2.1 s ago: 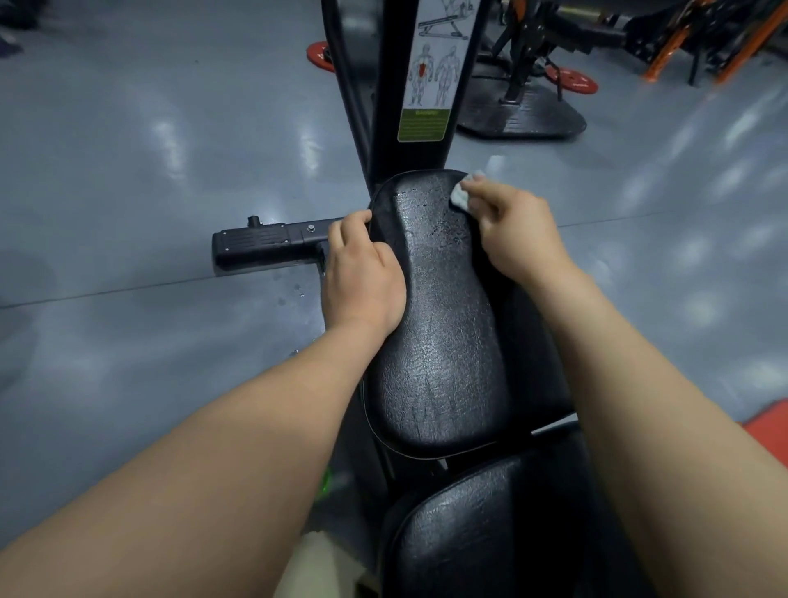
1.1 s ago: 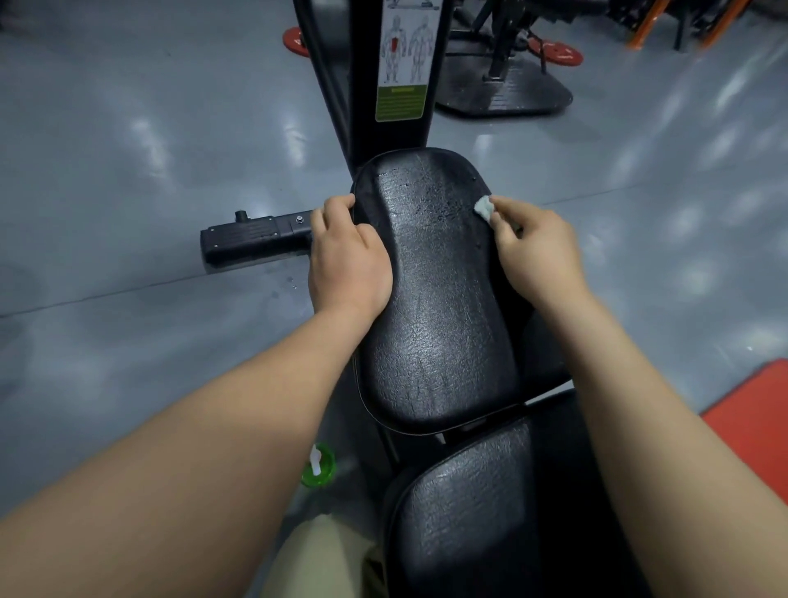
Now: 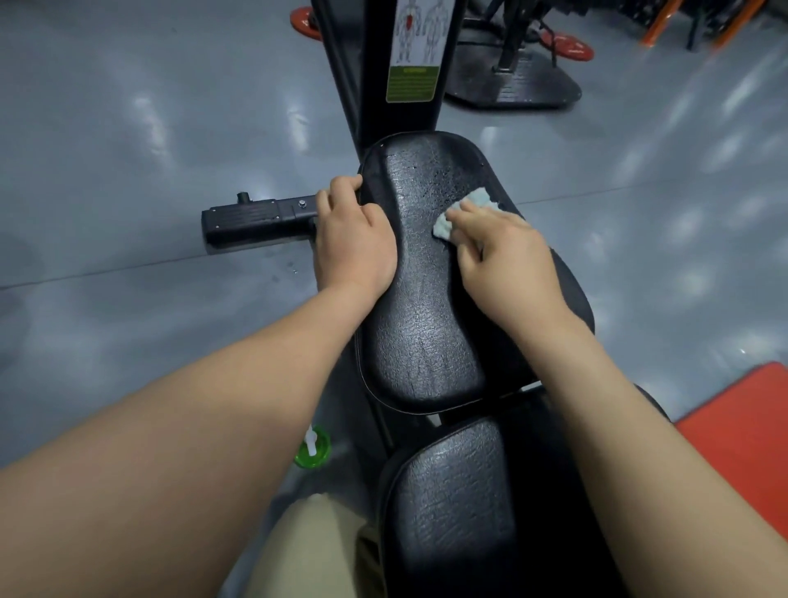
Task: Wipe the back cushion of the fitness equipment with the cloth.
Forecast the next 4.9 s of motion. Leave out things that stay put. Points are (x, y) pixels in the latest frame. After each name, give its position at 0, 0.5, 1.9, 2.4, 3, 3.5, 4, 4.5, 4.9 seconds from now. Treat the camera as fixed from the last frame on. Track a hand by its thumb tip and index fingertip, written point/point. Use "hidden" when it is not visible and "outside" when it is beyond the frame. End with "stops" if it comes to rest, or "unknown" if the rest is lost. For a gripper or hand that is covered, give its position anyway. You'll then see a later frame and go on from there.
pale blue-white wipe: (464, 213) (427, 192) (381, 199) (370, 193) (370, 207) (373, 239) (366, 263) (357, 302) (378, 320)
left hand: (360, 206)/(358, 184) (355, 208)/(359, 183) (343, 304)/(353, 265) (337, 310)/(348, 270) (334, 318)/(347, 274) (326, 318)/(348, 291) (325, 333)/(350, 298) (320, 321)/(349, 297) (329, 317)/(350, 299)
right hand: (468, 240)/(457, 230) (436, 217)/(425, 210) (383, 230)/(366, 222) (372, 229)/(358, 208) (381, 236)/(360, 218) (381, 269)/(362, 249) (373, 287)/(362, 268) (368, 302)/(363, 282) (366, 322)/(362, 284)

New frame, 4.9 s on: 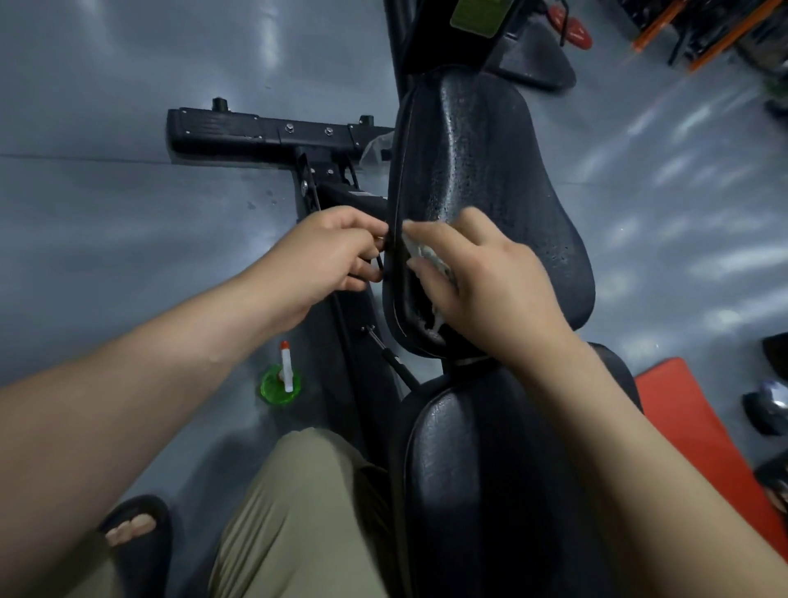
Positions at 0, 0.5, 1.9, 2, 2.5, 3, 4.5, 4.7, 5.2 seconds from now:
pale blue-white wipe: (426, 259) (415, 300) (466, 259) (470, 253) (464, 215) (442, 259) (525, 269) (563, 289) (532, 316)
left hand: (365, 249)/(391, 233) (382, 246)/(392, 231) (417, 252)/(421, 207) (416, 252)/(420, 206) (418, 253)/(419, 206) (376, 253)/(415, 208) (494, 299)/(489, 240) (494, 299)/(487, 245) (483, 293)/(482, 236)
right hand: (415, 259)/(413, 219) (402, 322)/(408, 283) (468, 265)/(461, 234) (470, 253)/(461, 223) (464, 206)/(466, 181) (442, 263)/(431, 232) (531, 282)/(523, 247) (563, 286)/(567, 261) (544, 330)/(527, 303)

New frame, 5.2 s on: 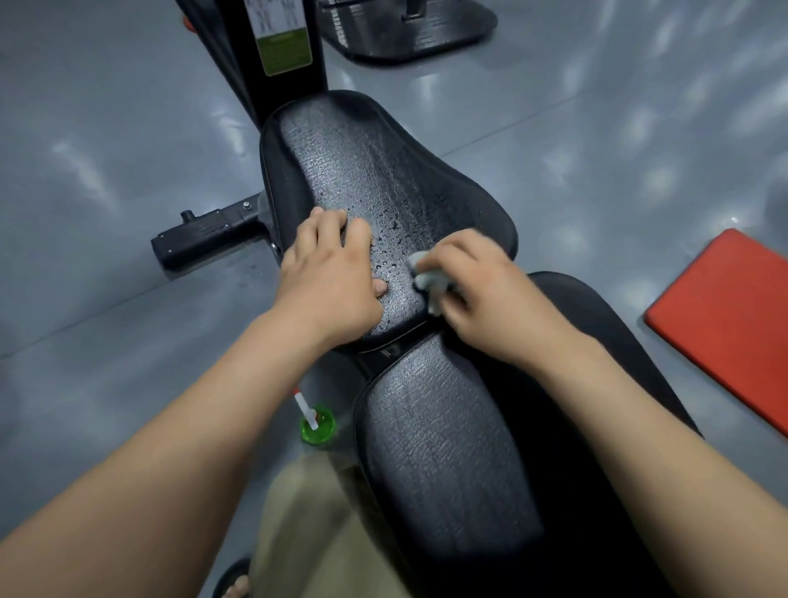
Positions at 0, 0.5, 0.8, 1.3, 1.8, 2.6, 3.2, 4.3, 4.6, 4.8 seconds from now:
pale blue-white wipe: (428, 280) (441, 273) (460, 251) (485, 210) (436, 182) (400, 130) (362, 104) (267, 128) (329, 101) (305, 142)
right hand: (442, 287)/(421, 270) (464, 284)/(436, 270) (482, 272)/(459, 254) (503, 227)/(483, 202) (461, 203)/(432, 176) (415, 144)/(396, 125) (386, 124)/(359, 104) (319, 136)/(265, 134) (372, 109)/(333, 93) (358, 156)/(310, 147)

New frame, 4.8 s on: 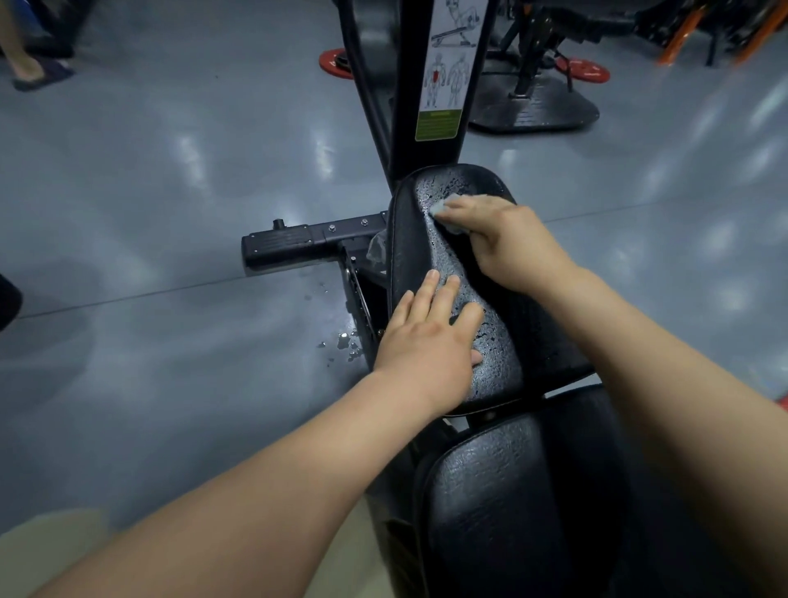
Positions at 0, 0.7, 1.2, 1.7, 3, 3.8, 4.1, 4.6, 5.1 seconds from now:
pale blue-white wipe: (447, 212) (472, 237) (469, 236) (487, 284) (563, 305) (622, 452) stops
left hand: (476, 343)/(472, 302) (429, 340)/(430, 325) (423, 352)/(427, 333) (417, 343)/(428, 335) (455, 339)/(455, 320) (492, 333)/(504, 316) (393, 169)/(411, 143) outside outside
right hand: (486, 233)/(442, 214) (511, 254)/(465, 235) (507, 253)/(462, 233) (528, 303)/(481, 285) (601, 344)/(561, 307) (601, 347)/(594, 337) (514, 189)/(506, 175) outside outside

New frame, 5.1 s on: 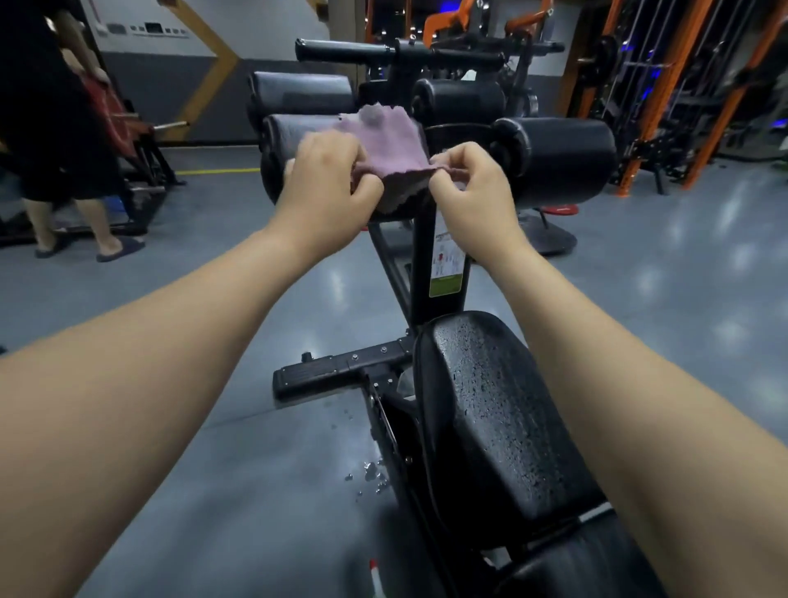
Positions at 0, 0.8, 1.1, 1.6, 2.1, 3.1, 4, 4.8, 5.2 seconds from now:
pink cloth: (388, 150) (479, 416) (456, 410) (497, 400) (551, 309) (488, 326) (501, 345) (463, 323) (478, 335)
left hand: (361, 173)/(352, 180) (461, 387)/(453, 352) (424, 362)/(441, 352) (457, 377)/(447, 391) (457, 369)/(434, 355) (451, 380)/(426, 368) (449, 384)/(420, 355) stops
right hand: (441, 177)/(437, 177) (500, 351)/(517, 362) (478, 419)/(481, 392) (517, 373)/(509, 382) (544, 308)/(546, 303) (487, 327)/(483, 323) (498, 361)/(496, 359) (465, 324)/(460, 313) (477, 339)/(483, 346)

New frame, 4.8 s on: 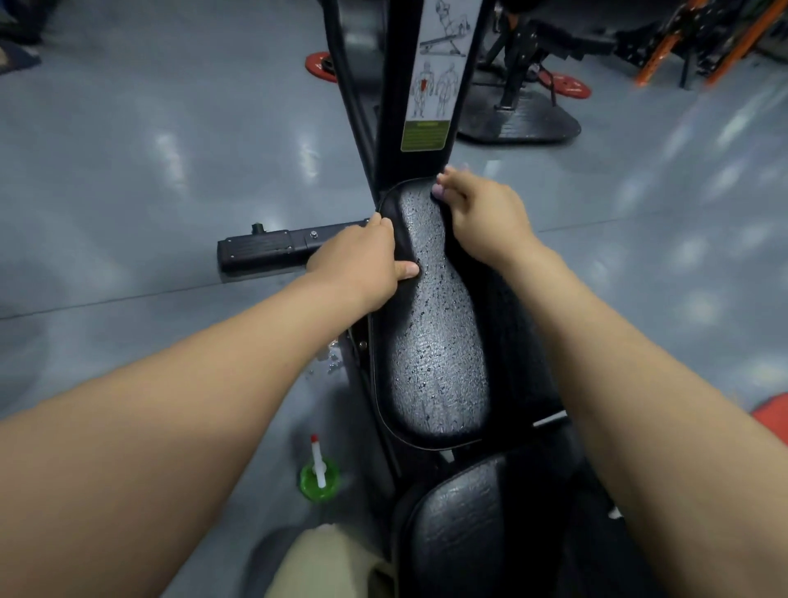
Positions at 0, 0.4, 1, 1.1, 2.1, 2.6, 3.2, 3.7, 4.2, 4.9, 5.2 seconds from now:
pink cloth: (441, 187) (458, 205) (450, 199) (436, 182) (454, 202) (453, 232) (404, 223) (380, 235) (378, 247) (380, 253) (385, 308)
left hand: (411, 266)/(381, 223) (411, 264)/(382, 223) (411, 264)/(383, 218) (411, 264)/(382, 217) (409, 262)/(381, 215) (410, 262)/(380, 216) (364, 321)/(372, 298) (367, 340)/(376, 300) (356, 336)/(373, 310) (344, 337)/(370, 317) (341, 336)/(358, 324)
right hand: (443, 189)/(439, 175) (456, 211)/(462, 223) (453, 209)/(446, 196) (433, 186)/(433, 175) (445, 221)/(438, 203) (450, 260)/(431, 237) (397, 243)/(388, 229) (381, 263)/(368, 256) (380, 281)/(363, 267) (382, 286)/(364, 277) (389, 339)/(373, 323)

